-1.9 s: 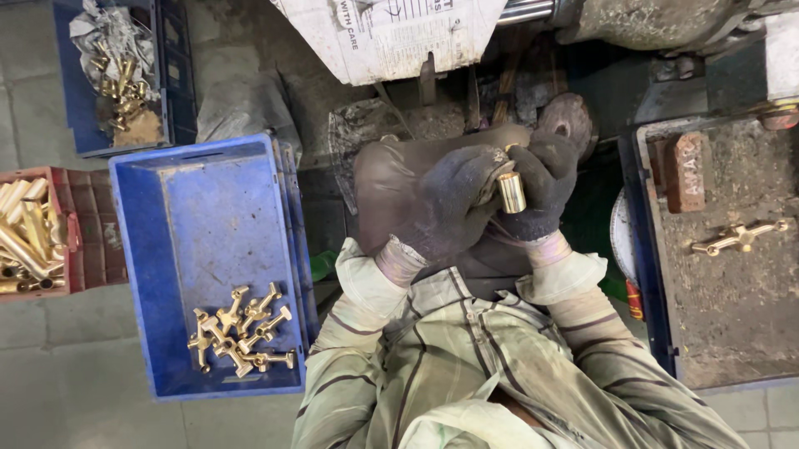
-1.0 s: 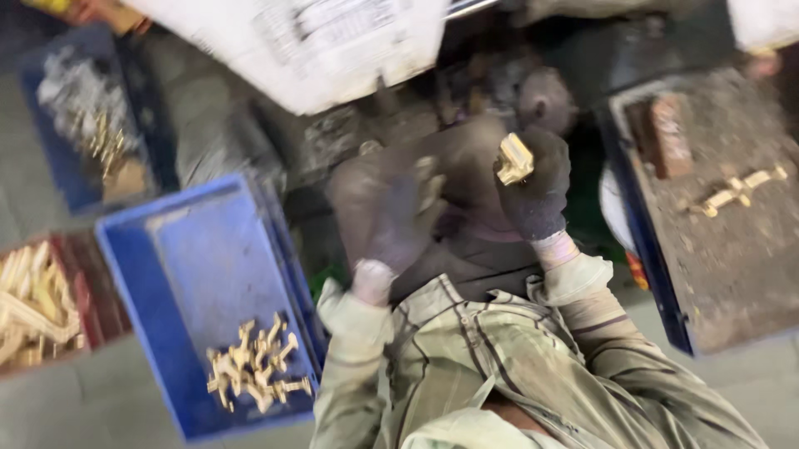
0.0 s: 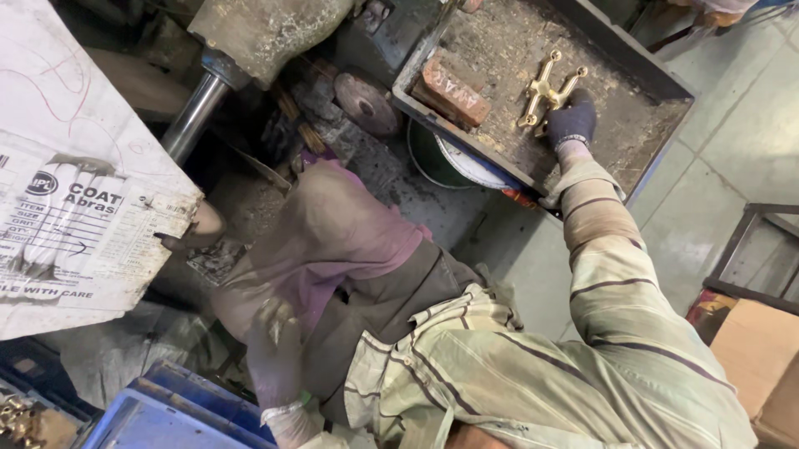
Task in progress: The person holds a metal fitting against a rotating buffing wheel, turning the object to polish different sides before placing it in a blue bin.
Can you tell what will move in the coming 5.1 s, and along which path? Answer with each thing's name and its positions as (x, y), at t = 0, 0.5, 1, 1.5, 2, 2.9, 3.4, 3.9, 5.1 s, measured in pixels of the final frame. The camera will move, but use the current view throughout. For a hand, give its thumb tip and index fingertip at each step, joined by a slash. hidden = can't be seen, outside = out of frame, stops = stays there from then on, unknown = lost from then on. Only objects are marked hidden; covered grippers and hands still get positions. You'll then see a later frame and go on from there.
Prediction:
brass cross-shaped fitting: (561, 100) (543, 104) stops
reddish-brown polishing compound bar: (452, 92) (433, 79) (289, 204) (285, 252) (273, 239) hidden hidden hidden hidden
brass cross-shaped fitting: outside outside outside outside outside outside outside outside (272, 376)
left hand: (292, 323)/(275, 301) (302, 309)/(287, 289) (272, 277)/(264, 260) (264, 244)/(268, 234) (269, 282)/(259, 273) outside outside (288, 330)/(276, 325) (298, 259)/(265, 239)
right hand: (555, 103)/(569, 93) (433, 93)/(447, 59) (292, 197)/(277, 188) (258, 247)/(259, 250) (275, 259)/(268, 253) (325, 274)/(319, 270) (311, 275)/(303, 271) (299, 271)/(290, 266) (277, 281)/(263, 276)

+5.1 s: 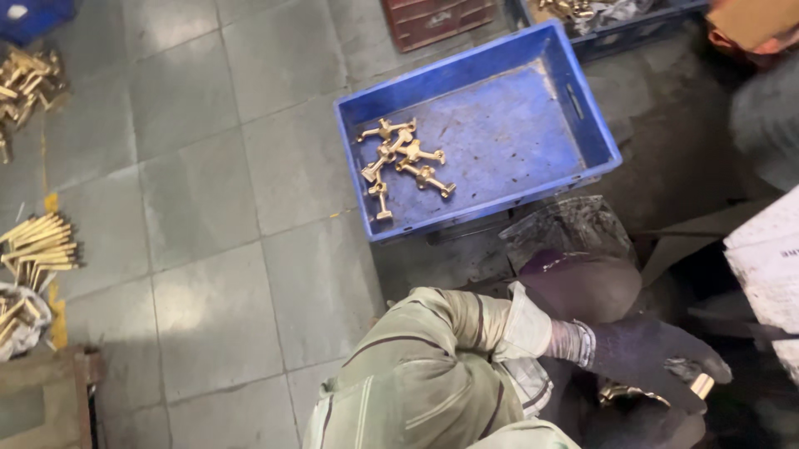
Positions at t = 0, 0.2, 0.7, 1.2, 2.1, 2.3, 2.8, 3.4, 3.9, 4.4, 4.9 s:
brass cross-shaped fitting: (655, 392) (662, 399) (725, 320) (718, 311) (710, 317) (710, 310) (714, 314) (718, 324) (721, 315) (708, 307) (717, 316)
left hand: (692, 409)/(721, 377) (684, 407)/(713, 376) (683, 307)/(680, 301) (654, 288)/(663, 287) (643, 290)/(653, 295) (640, 287)/(658, 288) (650, 289)/(666, 293) (654, 294)/(668, 299) (668, 291)/(677, 297) (682, 299)/(677, 292) (689, 307)/(684, 303)
right hand: (632, 316)/(639, 300) (645, 322)/(654, 305) (697, 321)/(700, 316) (673, 317)/(696, 310) (697, 315)/(699, 320) (698, 310)/(700, 313) (695, 307)/(693, 314) (705, 317)/(710, 322) (701, 308)/(699, 312) (686, 310)/(681, 297) (692, 317)/(675, 305)

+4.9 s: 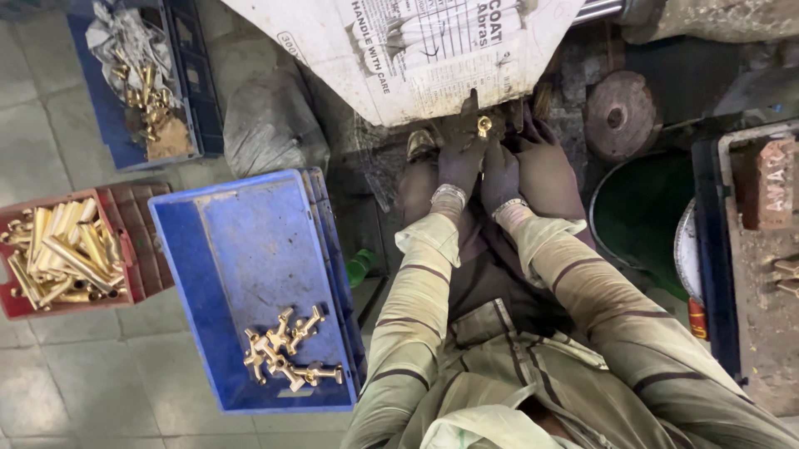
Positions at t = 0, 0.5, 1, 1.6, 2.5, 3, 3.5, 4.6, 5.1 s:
brass cross-shaped fitting: (483, 140) (475, 138) (476, 138) (481, 150) (461, 162) (465, 141) (469, 143) (458, 144) (467, 145)
left hand: (481, 140)/(479, 138) (473, 145)/(471, 146) (475, 147)/(470, 145) (481, 152)/(476, 151) (463, 174)/(465, 163) (460, 149)/(469, 147) (463, 160)/(468, 147) (450, 152)/(459, 144) (456, 148)/(464, 140)
right hand: (490, 143)/(479, 146) (476, 157)/(475, 148) (483, 148)/(468, 153) (487, 151)/(475, 152) (470, 185)/(474, 151) (468, 156)/(474, 132) (467, 155)/(482, 142) (460, 158)/(478, 149) (472, 159)/(489, 149)

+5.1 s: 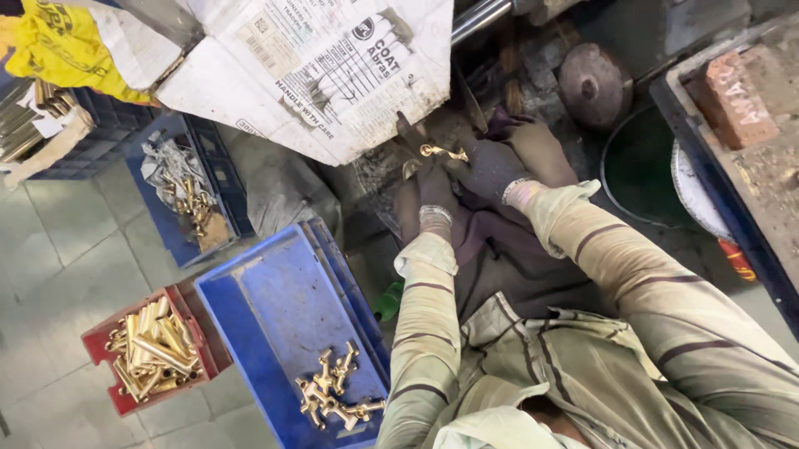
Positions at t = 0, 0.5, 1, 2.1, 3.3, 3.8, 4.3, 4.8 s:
brass cross-shaped fitting: (444, 153) (432, 153) (436, 153) (442, 147) (447, 162) (450, 163) (448, 159) (440, 169)
left hand: (440, 160)/(446, 151) (435, 162)/(439, 157) (431, 163)/(436, 155) (434, 157)/(436, 148) (436, 159)/(435, 153) (442, 155)/(448, 158) (440, 157)/(444, 154) (435, 164)/(434, 168)
right hand: (446, 164)/(461, 151) (444, 162)/(442, 163) (435, 160)/(440, 162) (445, 157)/(443, 159) (449, 155)/(439, 154) (451, 153)/(443, 159) (445, 162)/(447, 156) (443, 166)/(438, 164)

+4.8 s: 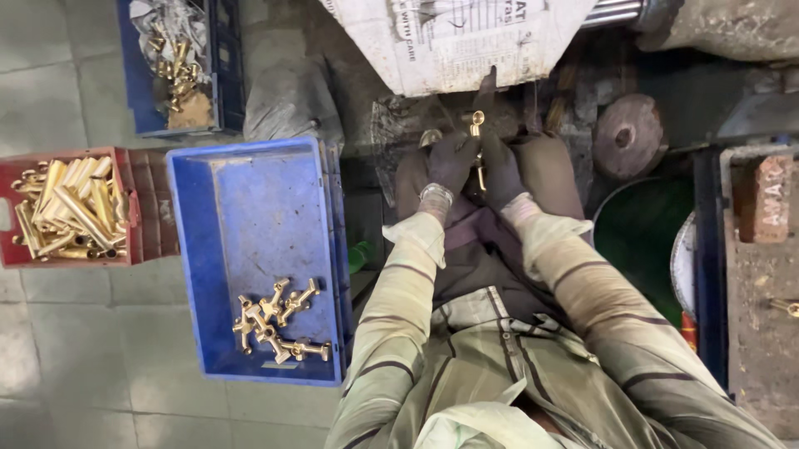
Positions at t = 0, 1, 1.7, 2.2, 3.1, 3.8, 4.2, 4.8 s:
brass cross-shaped fitting: (478, 150) (499, 171) (481, 152) (490, 149) (483, 151) (482, 146) stops
left hand: (477, 143)/(472, 146) (435, 194)/(395, 169) (477, 137)/(470, 127) (486, 132)/(483, 125) (474, 131)/(479, 129) (472, 137)/(475, 129) (474, 131)/(462, 116) (478, 136)/(481, 130)
right hand: (484, 148)/(477, 144) (485, 193)/(488, 167) (466, 169)/(468, 134) (473, 168)/(479, 142) (471, 165)/(469, 149) (469, 159)/(468, 145) (465, 159)/(468, 132) (475, 160)/(472, 155)

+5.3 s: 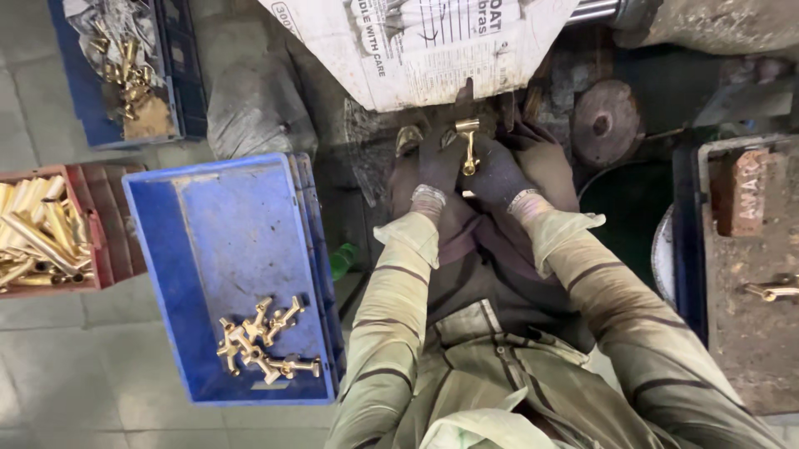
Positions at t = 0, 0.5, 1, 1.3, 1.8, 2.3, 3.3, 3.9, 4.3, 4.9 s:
brass cross-shaped fitting: (469, 160) (464, 147) (478, 163) (500, 200) (465, 171) (455, 146) (458, 155) (458, 148) (460, 162) (456, 167)
left hand: (463, 138)/(456, 129) (454, 131)/(457, 128) (443, 147)/(447, 136) (433, 178)/(443, 157) (458, 156)/(443, 130) (454, 138)/(437, 124) (455, 134)/(443, 116) (451, 134)/(453, 133) (455, 133)/(450, 121) (446, 142)/(445, 136)
right hand: (455, 177)/(455, 146) (460, 163)/(456, 155) (466, 178)/(461, 154) (490, 221)/(481, 188) (454, 201)/(445, 165) (453, 158)/(449, 142) (439, 172)/(443, 139) (447, 170)/(445, 159) (446, 174)/(445, 144) (445, 184)/(444, 165)

